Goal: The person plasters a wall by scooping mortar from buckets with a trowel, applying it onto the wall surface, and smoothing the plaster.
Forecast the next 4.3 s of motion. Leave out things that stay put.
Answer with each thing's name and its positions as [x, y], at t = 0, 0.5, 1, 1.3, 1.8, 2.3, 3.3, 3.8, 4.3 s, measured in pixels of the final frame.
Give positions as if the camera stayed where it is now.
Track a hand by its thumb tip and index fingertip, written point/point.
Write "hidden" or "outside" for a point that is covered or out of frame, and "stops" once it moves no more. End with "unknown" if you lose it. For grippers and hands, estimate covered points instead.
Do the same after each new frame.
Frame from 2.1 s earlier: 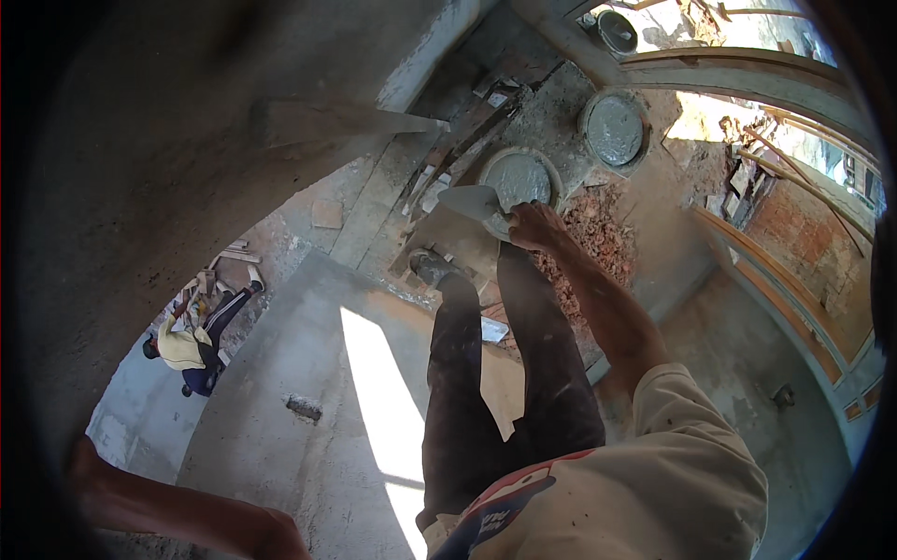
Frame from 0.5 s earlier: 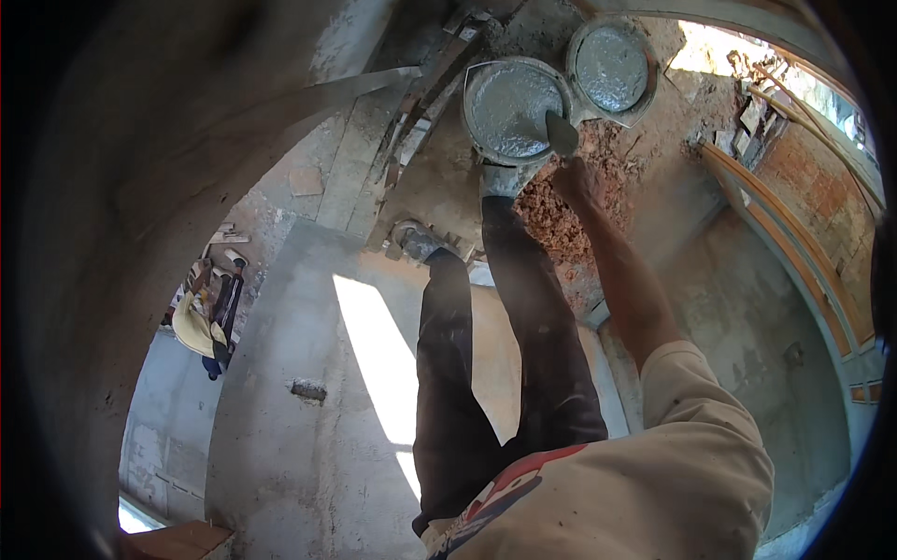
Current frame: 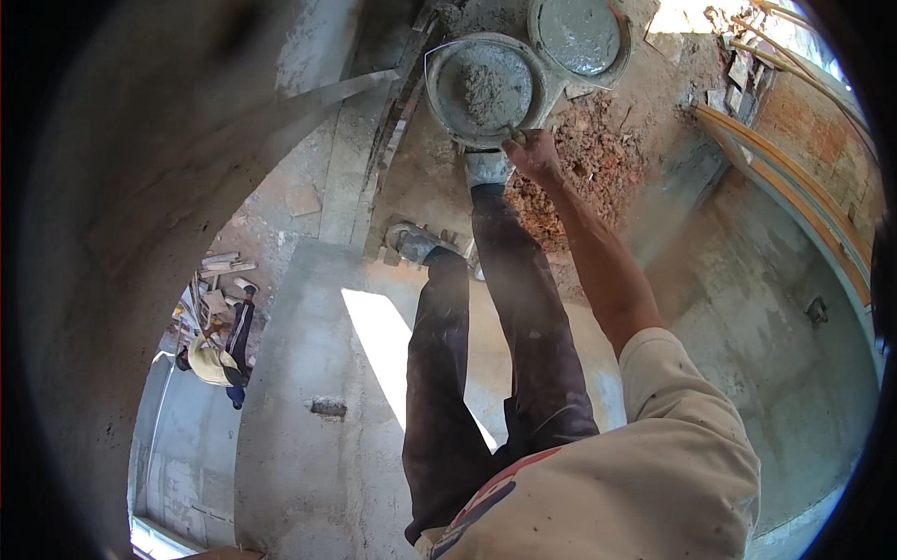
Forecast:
steel trowel with wooden handle: [496, 115] [343, 257] hidden hidden [248, 425] [713, 280] [493, 118] hidden hidden
right hand: [501, 144]/[508, 145] [424, 306]/[414, 276] unknown

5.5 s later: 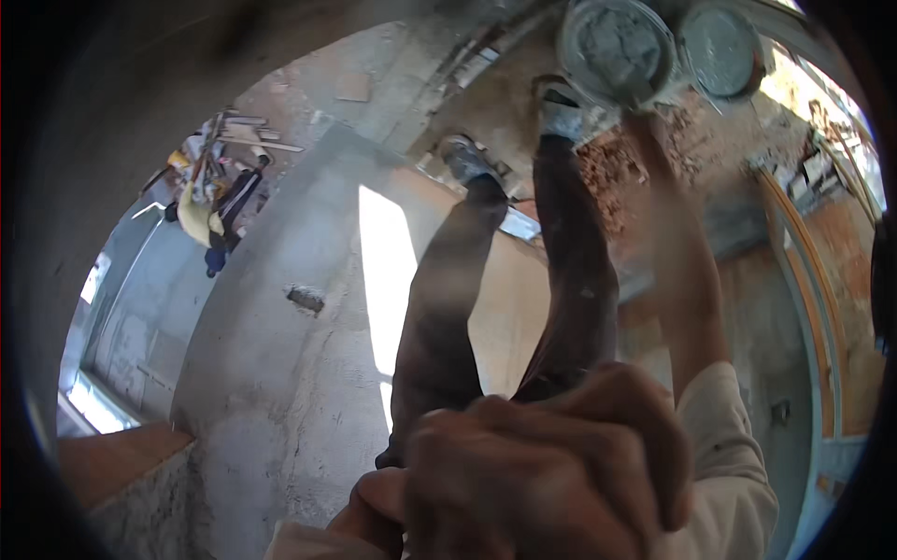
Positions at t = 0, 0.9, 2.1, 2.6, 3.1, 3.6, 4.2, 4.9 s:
steel trowel with wooden handle: [622, 77] outside [488, 262] [713, 100] [655, 76] hidden hidden [757, 197]
left hand: outside [347, 321]/[341, 275] [397, 295]/[402, 284] [417, 373]/[418, 378] [423, 367]/[421, 365] [343, 262]/[352, 254] [365, 273]/[372, 263] [435, 331]/[438, 335]
right hand: [621, 109]/[633, 124] [531, 548]/[483, 493] [457, 298]/[474, 254] [708, 143]/[714, 136] [663, 120]/[655, 114] unknown

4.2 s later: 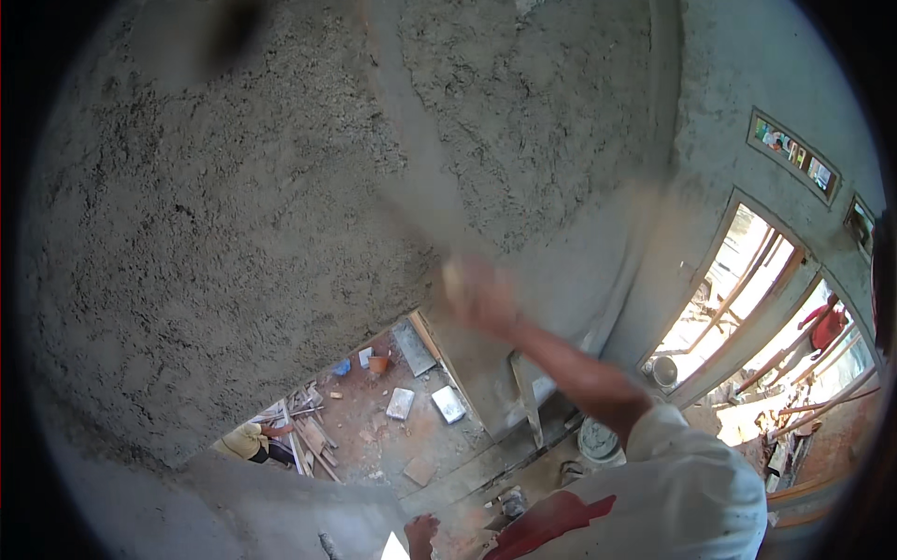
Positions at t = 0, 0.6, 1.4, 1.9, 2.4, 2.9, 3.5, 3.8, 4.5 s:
steel trowel with wooden handle: [428, 241] [654, 464] [598, 449] [585, 420] [718, 174] [435, 120] [624, 455] [616, 473] [595, 438]
left hand: [423, 519]/[427, 518] outside outside [470, 506]/[466, 517] [409, 529]/[406, 531] [406, 522]/[409, 524] outside [452, 557]/outside [445, 549]/[440, 556]
right hand: [461, 279]/[468, 258] [646, 490]/[652, 487] [597, 461]/[596, 461] [593, 440]/[588, 445] [666, 183]/[677, 179] [452, 178]/[468, 151] [619, 484]/[626, 479] [623, 489]/[624, 489] [600, 456]/[603, 460]

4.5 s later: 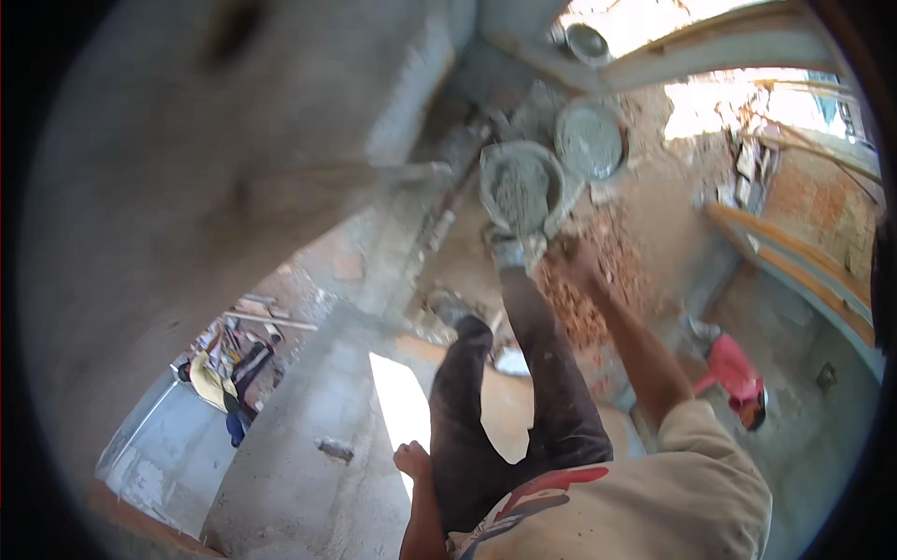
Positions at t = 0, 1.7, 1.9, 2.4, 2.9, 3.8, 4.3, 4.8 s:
steel trowel with wooden handle: [530, 213] [542, 219] [553, 209] [539, 204] [586, 241] [290, 397] [574, 202] [536, 204]
left hand: [412, 443]/[413, 453] [414, 458]/[415, 450] [421, 504]/[427, 503] [451, 514]/[454, 513] [384, 423]/[388, 418] [433, 424]/[434, 418] [446, 510]/[447, 505] [465, 522]/[469, 517]
right hand: [548, 249]/[555, 249] [539, 283]/[549, 254] [567, 242]/[569, 228] [548, 225]/[548, 225] [567, 400]/[527, 361] [343, 417]/[330, 395] [586, 233]/[586, 223] [561, 220]/[556, 215]

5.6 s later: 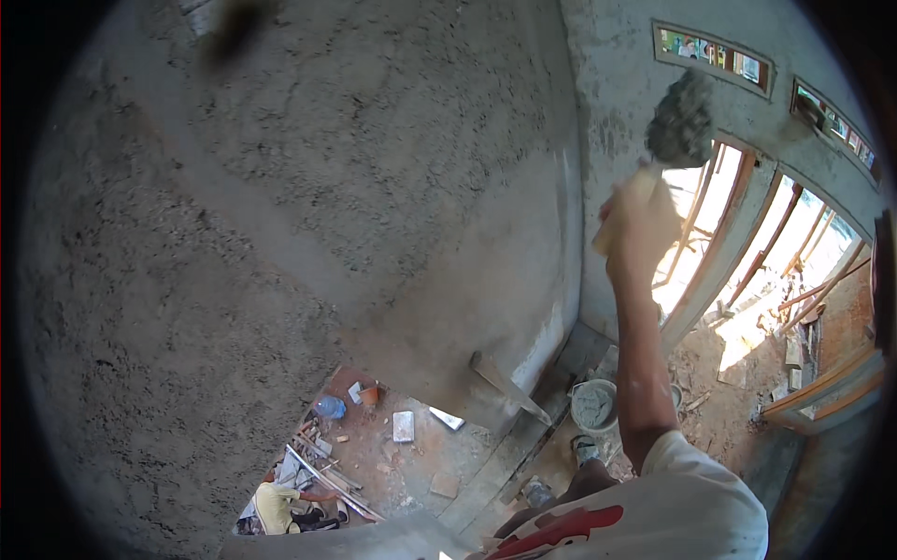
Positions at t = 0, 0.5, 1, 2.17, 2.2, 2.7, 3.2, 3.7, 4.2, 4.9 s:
steel trowel with wooden handle: [669, 147] [439, 105] hidden [604, 416] [609, 404] [583, 409] [624, 426] [650, 450] [604, 442] [516, 477]
dark mortar bucket with wire handle: [594, 406] [594, 406] [594, 406] [594, 406] [594, 406] [594, 406] [594, 406] [599, 408] [570, 433] [508, 470]
left hand: [431, 534]/[436, 534] [464, 542]/[467, 541] outside [516, 545]/[515, 551] [522, 540]/[517, 546] [518, 526]/[513, 530] [580, 450]/[570, 452] [591, 429]/[590, 431] [559, 460]/[555, 463] [489, 505]/[489, 507]
right hand: [625, 187]/[628, 183] [451, 161]/[469, 142] [693, 434]/[699, 432] [622, 426]/[626, 422] [623, 414]/[626, 410] [601, 421]/[597, 411] [634, 442]/[639, 441] [648, 470]/[650, 474] [623, 454]/[622, 450] [539, 500]/[534, 500]

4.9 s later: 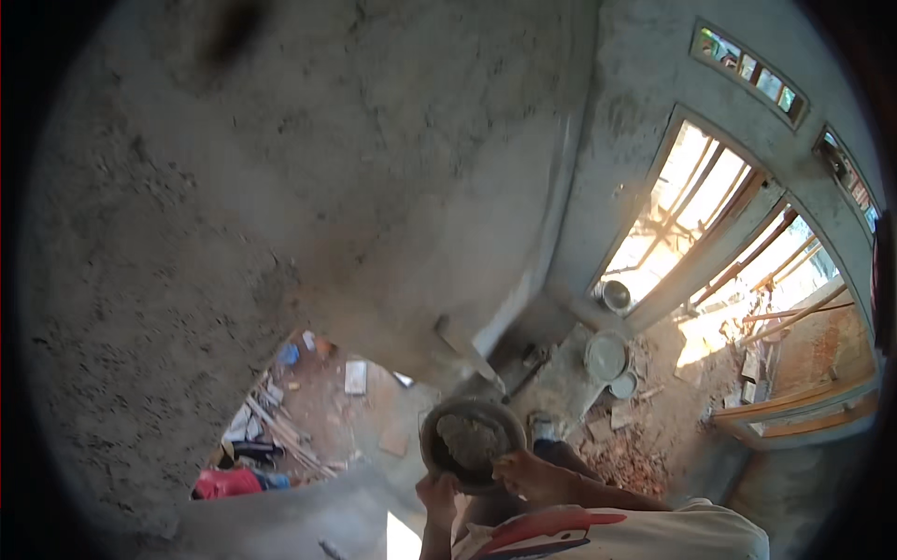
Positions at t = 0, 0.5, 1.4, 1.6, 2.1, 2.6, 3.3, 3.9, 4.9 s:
steel trowel with wooden handle: [481, 451] [659, 118] [506, 417] [523, 410] [572, 280] [808, 49] [494, 388] [529, 393] outside
dark mortar bucket with wire handle: [472, 444] [395, 486] [482, 435] [512, 406] [497, 391] [421, 467] [466, 432] [529, 385] [406, 489]
left hand: [449, 477]/[449, 480] [398, 507]/[402, 514] [460, 467]/[459, 466] [479, 439]/[478, 440] [472, 422]/[469, 424] [425, 473]/[428, 481] [451, 461]/[446, 459] [493, 413]/[490, 415] [401, 511]/[401, 513]
right hand: [503, 478]/[497, 478] [644, 154]/[630, 140] [531, 429]/[527, 422] [540, 435]/[540, 437] [594, 320]/[573, 316] [764, 30]/[762, 31] [523, 395]/[517, 386] [537, 426]/[542, 433] [546, 21]/[563, 20]

